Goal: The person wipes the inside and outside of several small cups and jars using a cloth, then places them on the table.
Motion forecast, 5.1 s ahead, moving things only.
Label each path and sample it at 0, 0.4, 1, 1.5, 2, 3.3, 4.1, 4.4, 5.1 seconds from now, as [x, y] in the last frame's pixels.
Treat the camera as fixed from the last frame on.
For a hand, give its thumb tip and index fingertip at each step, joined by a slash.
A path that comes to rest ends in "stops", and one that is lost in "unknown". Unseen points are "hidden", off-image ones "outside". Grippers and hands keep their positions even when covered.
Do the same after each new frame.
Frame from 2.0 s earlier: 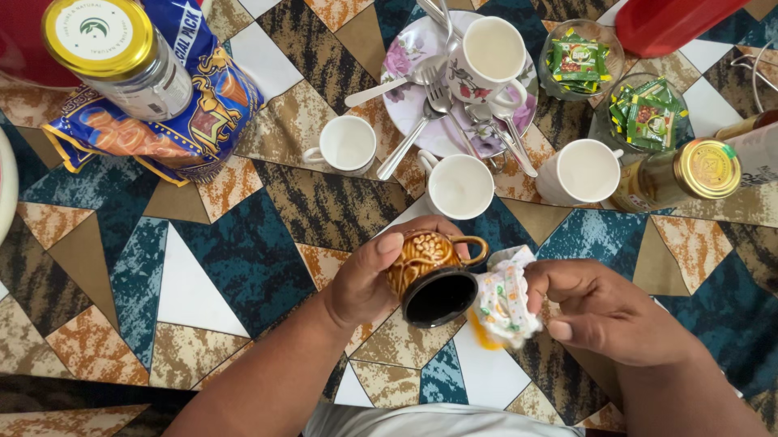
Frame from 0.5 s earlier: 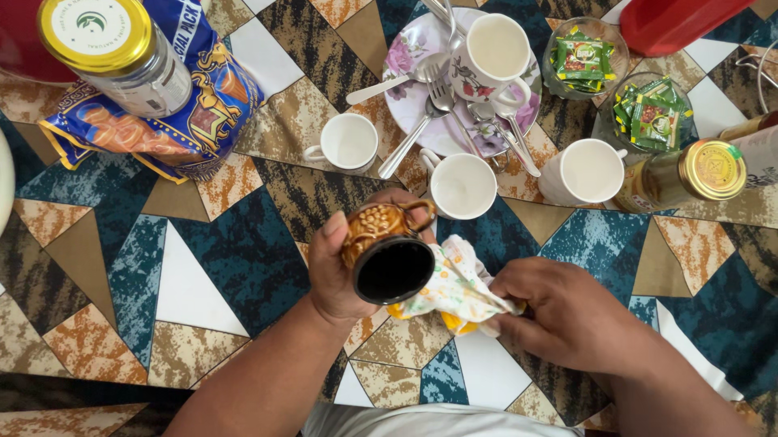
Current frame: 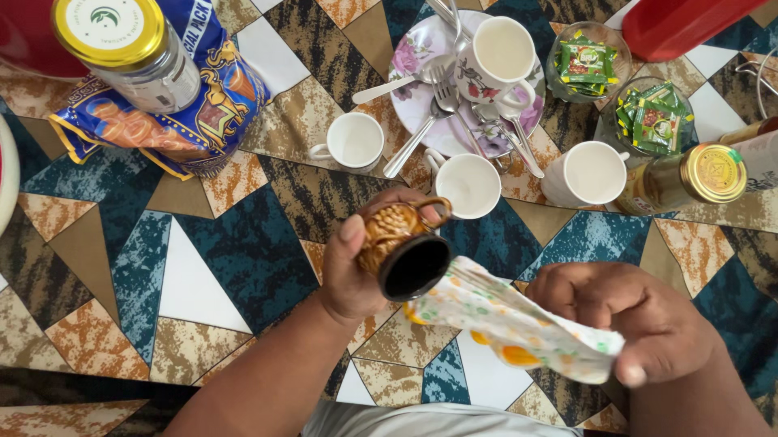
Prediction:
brown glazed mug: [405, 250] [409, 254] [434, 287] [401, 265] [443, 259] [484, 288] [480, 291] [486, 292] [479, 283]
white printed cloth with yellow trim: [517, 322] [570, 335] [519, 273] [484, 277] [558, 319] [514, 269] [513, 275] [518, 276] [512, 278]
left hand: [351, 217]/[420, 210] [354, 225]/[427, 211] [394, 249]/[466, 255] [357, 220]/[433, 232] [401, 221]/[457, 222] [467, 260]/[476, 262] [467, 256]/[475, 277] [473, 258]/[478, 280] [466, 249]/[475, 273]
right hand: [627, 373]/[609, 361] [609, 295]/[570, 298] [550, 327]/[519, 223] [513, 306]/[500, 281] [671, 369]/[607, 335] [481, 383]/[496, 345] [477, 389]/[481, 339] [469, 366]/[500, 345] [488, 373]/[493, 334]

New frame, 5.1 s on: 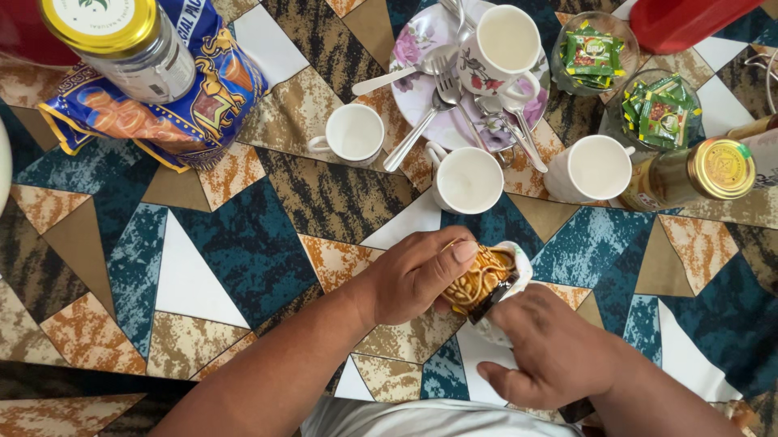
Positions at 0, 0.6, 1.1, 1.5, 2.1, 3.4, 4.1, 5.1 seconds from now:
brown glazed mug: [481, 280] [490, 264] [506, 279] [491, 280] [480, 293] [485, 299] [495, 272] [482, 276]
white printed cloth with yellow trim: [514, 274] [528, 255] [530, 344] [504, 342] [483, 366] [466, 353] [511, 351] [484, 350]
left hand: [468, 245]/[478, 270] [486, 263]/[481, 254] [514, 326]/[510, 235] [502, 330]/[496, 241] [481, 286]/[480, 268] [481, 302]/[466, 298] [502, 323]/[478, 244] [483, 297]/[469, 250]
right hand: [489, 371]/[495, 331] [487, 310]/[486, 308] [544, 301]/[498, 289] [516, 346]/[498, 318] [513, 417]/[490, 335] [486, 364]/[490, 343] [531, 298]/[506, 306] [493, 361]/[495, 344]

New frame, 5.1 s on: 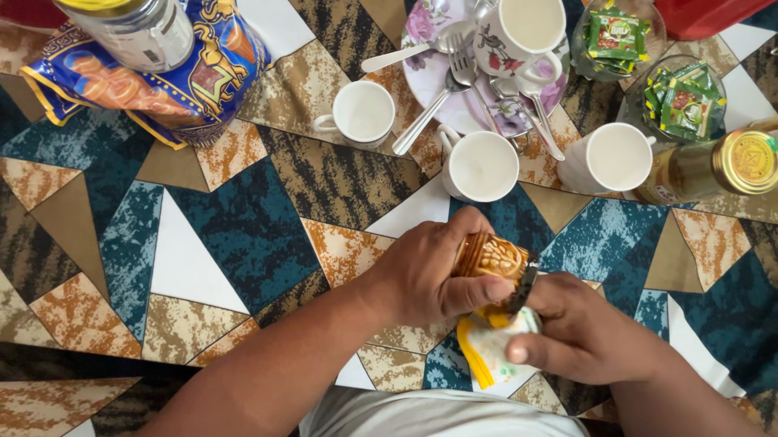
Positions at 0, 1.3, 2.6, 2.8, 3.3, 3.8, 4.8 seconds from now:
white printed cloth with yellow trim: [495, 346] [497, 350] [479, 340] [479, 349] [493, 338] [511, 339] [493, 328]
left hand: [502, 295]/[481, 243] [501, 280]/[488, 258] [495, 269]/[491, 264] [491, 259]/[484, 273] [501, 295]/[488, 254] [504, 301]/[477, 263] [503, 290]/[483, 261]
right hand: [504, 358]/[505, 341] [499, 349]/[489, 317] [493, 354]/[488, 327] [475, 341]/[480, 316] [495, 309]/[495, 317] [550, 297]/[502, 297] [493, 319]/[502, 310]

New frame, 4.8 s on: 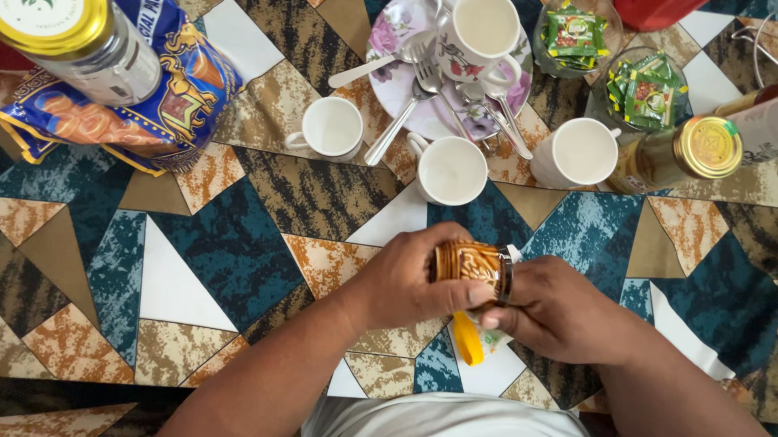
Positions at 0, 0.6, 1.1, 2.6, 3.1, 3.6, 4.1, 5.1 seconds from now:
brown glazed mug: [473, 272] [472, 279] [465, 246] [475, 282] [489, 266] [538, 225] [527, 214] [513, 223]
white printed cloth with yellow trim: [479, 334] [506, 303] [523, 225] [496, 238] stops
left hand: [485, 295]/[470, 267] [480, 327]/[476, 260] [480, 307]/[461, 218] [479, 328]/[477, 260] [490, 321]/[477, 229] [581, 340]/[535, 246] outside [267, 61]/outside
right hand: [482, 324]/[491, 314] [510, 328]/[507, 307] [511, 313]/[511, 245] [525, 280]/[497, 248] [513, 338]/[510, 223] [530, 265]/[563, 184] [514, 252]/[542, 180] [503, 261]/[527, 182]

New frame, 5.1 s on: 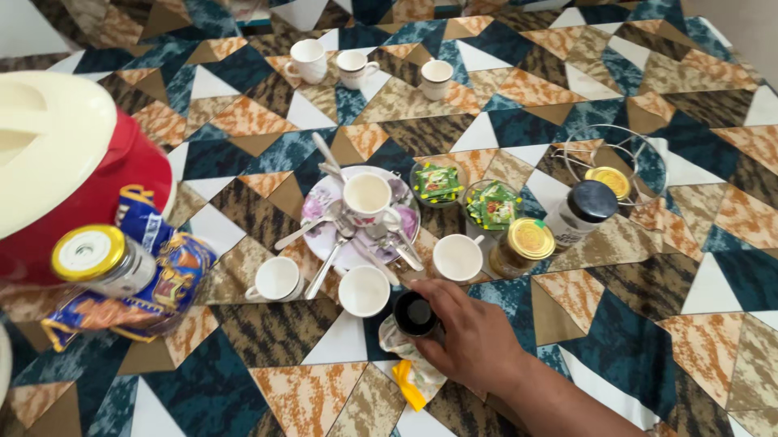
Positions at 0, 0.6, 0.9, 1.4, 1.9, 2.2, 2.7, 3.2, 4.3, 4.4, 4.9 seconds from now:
brown glazed mug: [415, 314] [420, 307] [422, 308] [449, 314] [378, 308] [394, 321] [406, 329] [420, 329] [404, 325] [404, 329] [420, 331]
white printed cloth with yellow trim: [413, 368] [413, 368] [413, 368] [413, 368] [414, 353] [475, 372] [426, 360] [430, 373] [446, 305] [453, 314] [459, 317]
left hand: [228, 243]/[169, 213] [173, 311]/[123, 283] [183, 324]/[129, 292] [444, 373]/[413, 288] [397, 315]/[358, 268] [414, 332]/[370, 288] [413, 332]/[404, 304] [416, 335]/[418, 306] [407, 362]/[409, 308] [425, 374]/[402, 307] [445, 378]/[410, 314]
right hand: [417, 346]/[413, 284] [421, 338]/[423, 281] [423, 340]/[424, 280] [455, 350]/[458, 275] [435, 385]/[428, 364] [514, 316]/[507, 321] [421, 420]/[440, 362] [431, 420]/[431, 348] [450, 356]/[465, 306] [456, 350]/[471, 308] [469, 329]/[479, 300]

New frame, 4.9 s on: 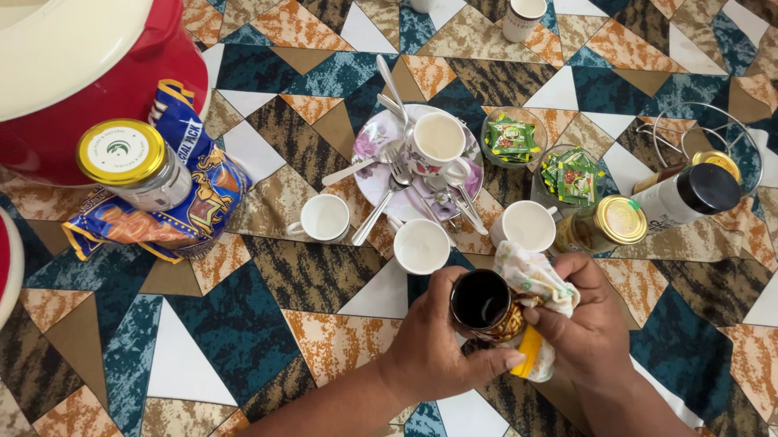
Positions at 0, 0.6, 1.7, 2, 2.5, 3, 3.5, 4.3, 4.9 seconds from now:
brown glazed mug: [485, 306] [477, 310] [481, 315] [505, 335] [501, 327] [511, 350] [482, 340] [487, 328] [487, 328]
white printed cloth with yellow trim: [535, 297] [534, 330] [525, 324] [543, 308] [509, 294] [524, 300] [520, 325] [513, 356] [527, 357]
left hand: [517, 363]/[471, 284] [490, 347]/[487, 289] [521, 379]/[464, 288] [515, 364]/[494, 293] [504, 349]/[503, 285] [509, 364]/[514, 308] [506, 366]/[503, 295] [487, 353]/[496, 292] [501, 358]/[497, 292]
right hand: [533, 310]/[549, 280] [557, 315]/[531, 279] [532, 409]/[542, 360] [628, 324]/[579, 313] [558, 328]/[504, 276] [542, 324]/[524, 300] [527, 386]/[526, 344] [500, 407]/[515, 349] [509, 383]/[520, 348]

